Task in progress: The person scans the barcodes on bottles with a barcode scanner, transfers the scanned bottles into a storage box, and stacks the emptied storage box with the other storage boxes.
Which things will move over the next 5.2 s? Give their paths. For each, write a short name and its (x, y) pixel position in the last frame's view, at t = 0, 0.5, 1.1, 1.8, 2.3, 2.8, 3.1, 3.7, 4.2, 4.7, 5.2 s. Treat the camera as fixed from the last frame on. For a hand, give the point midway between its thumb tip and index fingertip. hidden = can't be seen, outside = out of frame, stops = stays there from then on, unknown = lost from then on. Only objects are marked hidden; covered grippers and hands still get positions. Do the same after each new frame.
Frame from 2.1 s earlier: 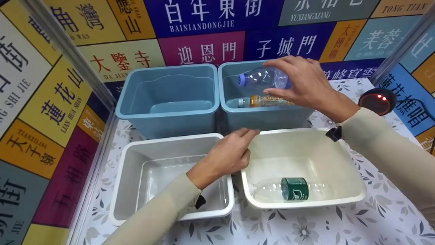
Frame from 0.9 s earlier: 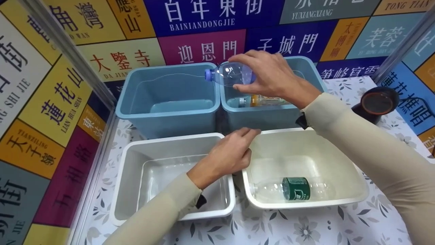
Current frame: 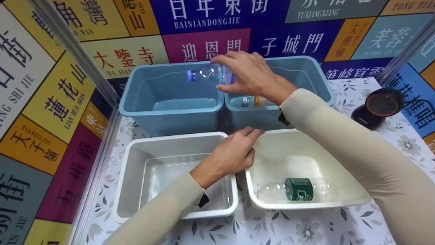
clear bottle with blue cap and blue label: (217, 75) (211, 75) (194, 74) (179, 77) (181, 86) (181, 102) stops
right hand: (217, 73) (214, 72) (197, 72) (180, 74) (179, 76) (181, 75) (182, 75) (198, 70) (214, 78) (233, 90) (259, 102)

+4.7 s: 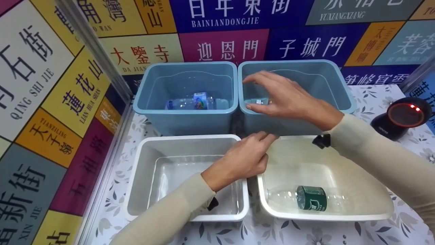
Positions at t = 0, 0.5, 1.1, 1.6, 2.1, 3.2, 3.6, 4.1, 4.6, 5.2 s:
clear bottle with white cap and green label: (309, 198) (309, 198) (309, 198) (309, 198) (309, 198) (309, 198) (309, 198) (309, 198) (309, 197) (311, 186)
right hand: (250, 93) (276, 106) (299, 133) (307, 153) (307, 175) (296, 185) (293, 189) (292, 192) (292, 194) (296, 184)

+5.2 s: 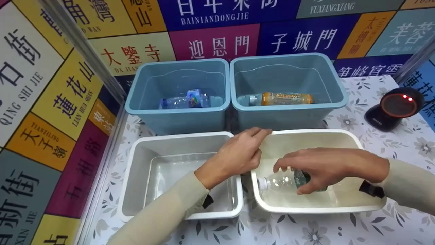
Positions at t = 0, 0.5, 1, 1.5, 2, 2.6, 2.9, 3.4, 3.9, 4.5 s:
clear bottle with white cap and green label: (306, 180) (309, 168) (315, 164) (325, 152) (338, 142) (370, 121) (387, 114) (405, 107) (412, 111) (414, 107)
right hand: (290, 178) (294, 166) (301, 162) (309, 150) (319, 137) (349, 109) (365, 96) (387, 89) (395, 91) (401, 88)

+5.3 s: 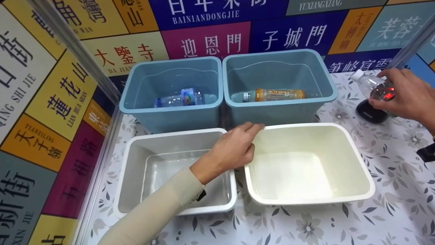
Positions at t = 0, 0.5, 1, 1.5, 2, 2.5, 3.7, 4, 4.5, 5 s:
clear bottle with white cap and green label: (394, 96) (392, 96) (391, 92) (384, 84) (373, 77) (350, 79) (300, 81) (289, 80) (270, 81) (259, 80)
right hand: (378, 87) (375, 88) (375, 84) (373, 72) (363, 68) (340, 71) (289, 77) (279, 77) (260, 77) (250, 76)

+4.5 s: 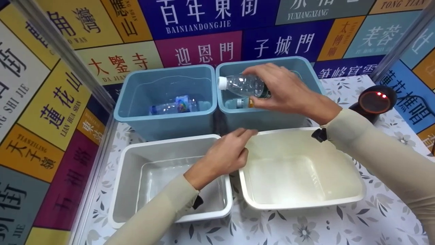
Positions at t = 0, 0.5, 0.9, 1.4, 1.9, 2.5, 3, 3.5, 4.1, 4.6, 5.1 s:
clear bottle with white cap and green label: (262, 87) (251, 87) (241, 87) (229, 84) (220, 80) (208, 80) (198, 84) (190, 87) (182, 91) (180, 93) (173, 97)
right hand: (252, 84) (242, 83) (232, 84) (221, 81) (211, 78) (201, 78) (190, 82) (182, 87) (173, 89) (171, 92) (163, 95)

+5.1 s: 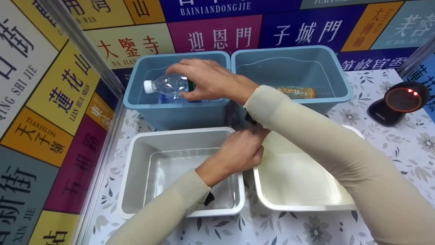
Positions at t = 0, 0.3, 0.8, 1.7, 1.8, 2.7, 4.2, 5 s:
right hand: (176, 83) (173, 86) (174, 88) (178, 89) (178, 89) (179, 84) (210, 87) (248, 89)

